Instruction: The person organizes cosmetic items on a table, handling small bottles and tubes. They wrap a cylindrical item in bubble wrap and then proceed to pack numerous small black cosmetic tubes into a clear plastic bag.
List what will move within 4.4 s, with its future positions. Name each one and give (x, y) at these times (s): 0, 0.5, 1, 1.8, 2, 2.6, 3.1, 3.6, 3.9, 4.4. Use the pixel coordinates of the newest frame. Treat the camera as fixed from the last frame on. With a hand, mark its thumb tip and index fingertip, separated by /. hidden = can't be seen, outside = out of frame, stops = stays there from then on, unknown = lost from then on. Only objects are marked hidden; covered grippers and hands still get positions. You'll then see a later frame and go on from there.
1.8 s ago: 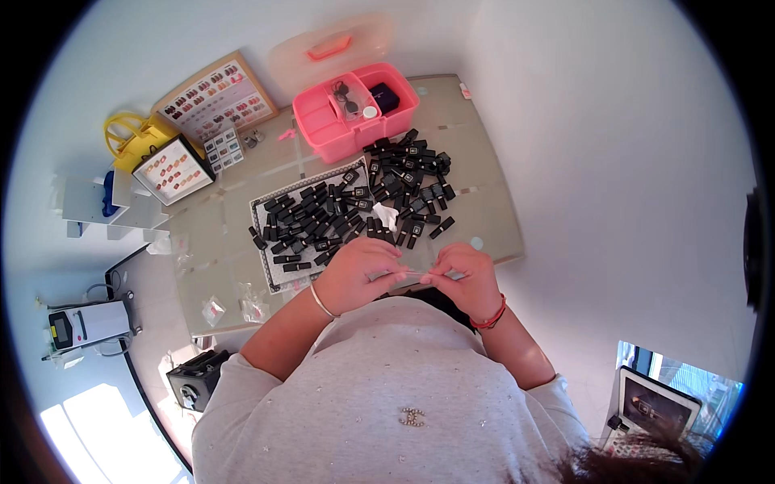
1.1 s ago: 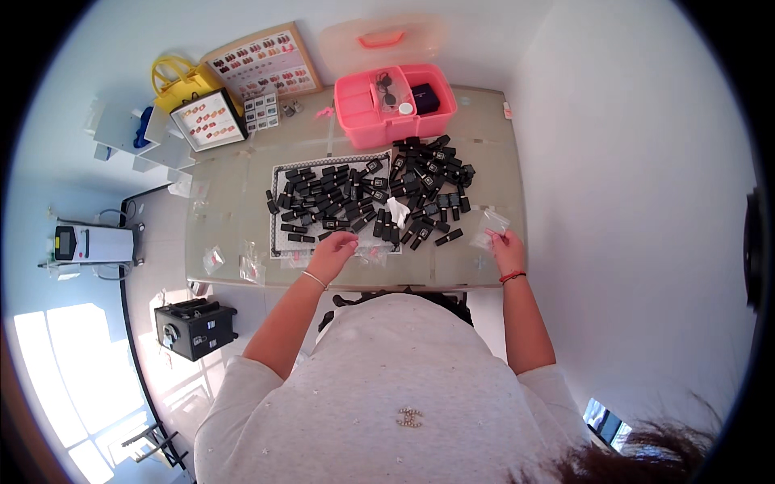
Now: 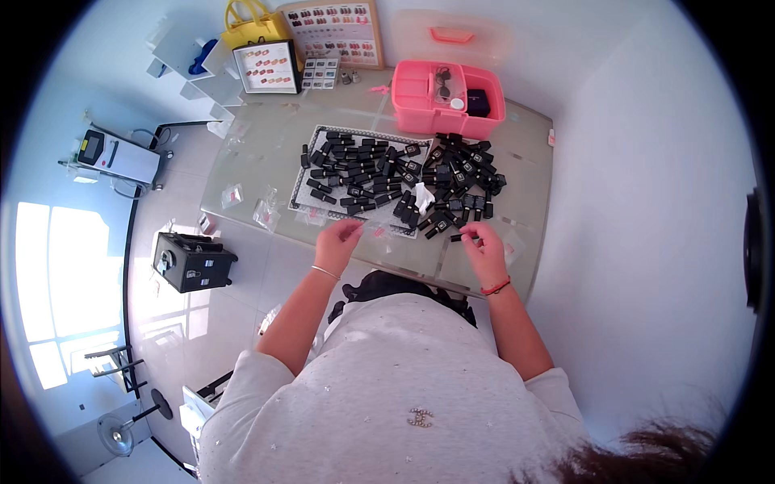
small clear plastic zip bag: (371, 234) (347, 230) (308, 200) (365, 244) (377, 260) (411, 276) (397, 275) (394, 294) (393, 294) (387, 288)
left hand: (359, 233)/(359, 226) (335, 231)/(336, 223) (291, 214)/(324, 202) (340, 266)/(394, 249) (357, 285)/(407, 268) (383, 304)/(430, 276) (380, 234)/(393, 224) (378, 233)/(386, 232) (384, 228)/(386, 227) (379, 264)/(387, 264)
right hand: (463, 240)/(463, 231) (365, 234)/(360, 224) (338, 199)/(339, 191) (370, 260)/(368, 254) (386, 280)/(385, 277) (389, 289)/(434, 270) (388, 281)/(411, 268) (388, 295)/(406, 288) (386, 292)/(404, 289) (380, 286)/(399, 282)

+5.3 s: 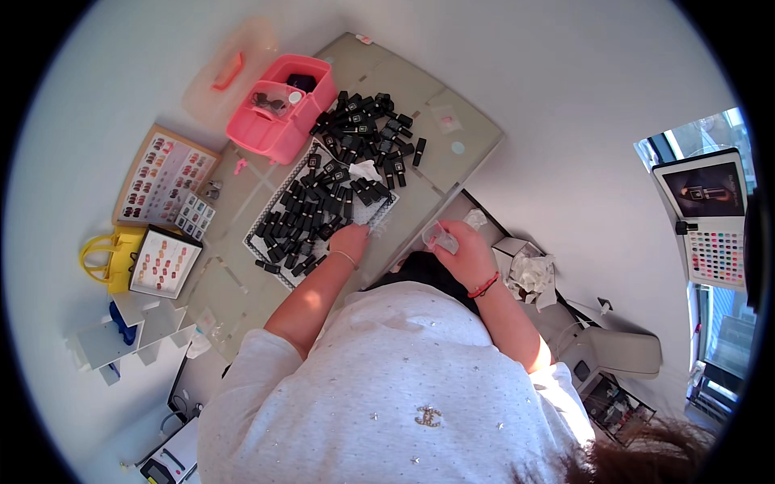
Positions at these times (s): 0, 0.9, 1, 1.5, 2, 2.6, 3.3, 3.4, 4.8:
left hand: (366, 239)/(364, 236) (374, 232)/(371, 229) (371, 238)/(365, 236) (366, 234)/(362, 236) (410, 235)/(413, 228) (379, 241)/(382, 236) (388, 219)/(391, 215) (391, 221)/(395, 217) (373, 235)/(372, 237)

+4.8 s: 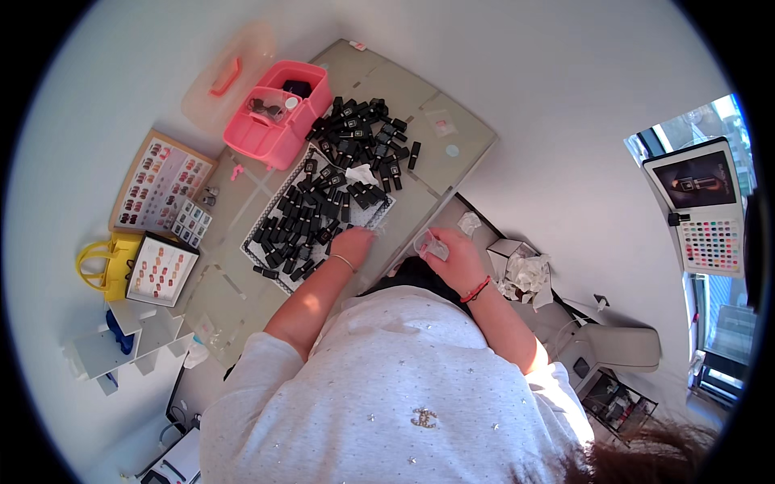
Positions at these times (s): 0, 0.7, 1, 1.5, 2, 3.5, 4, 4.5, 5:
left hand: (370, 239)/(369, 241) (409, 239)/(412, 235) (375, 231)/(376, 229) (372, 237)/(371, 238) (377, 227)/(376, 224) (380, 237)/(379, 234) (377, 244)/(371, 241) (401, 232)/(402, 227) (382, 228)/(384, 225)

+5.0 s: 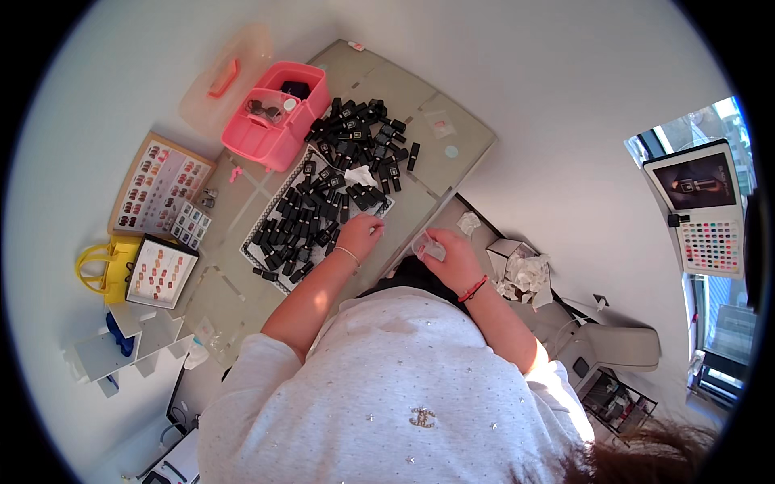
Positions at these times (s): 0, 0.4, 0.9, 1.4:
left hand: (381, 230)/(383, 226) (376, 238)/(377, 236) (378, 219)/(377, 217) (410, 231)/(411, 226)

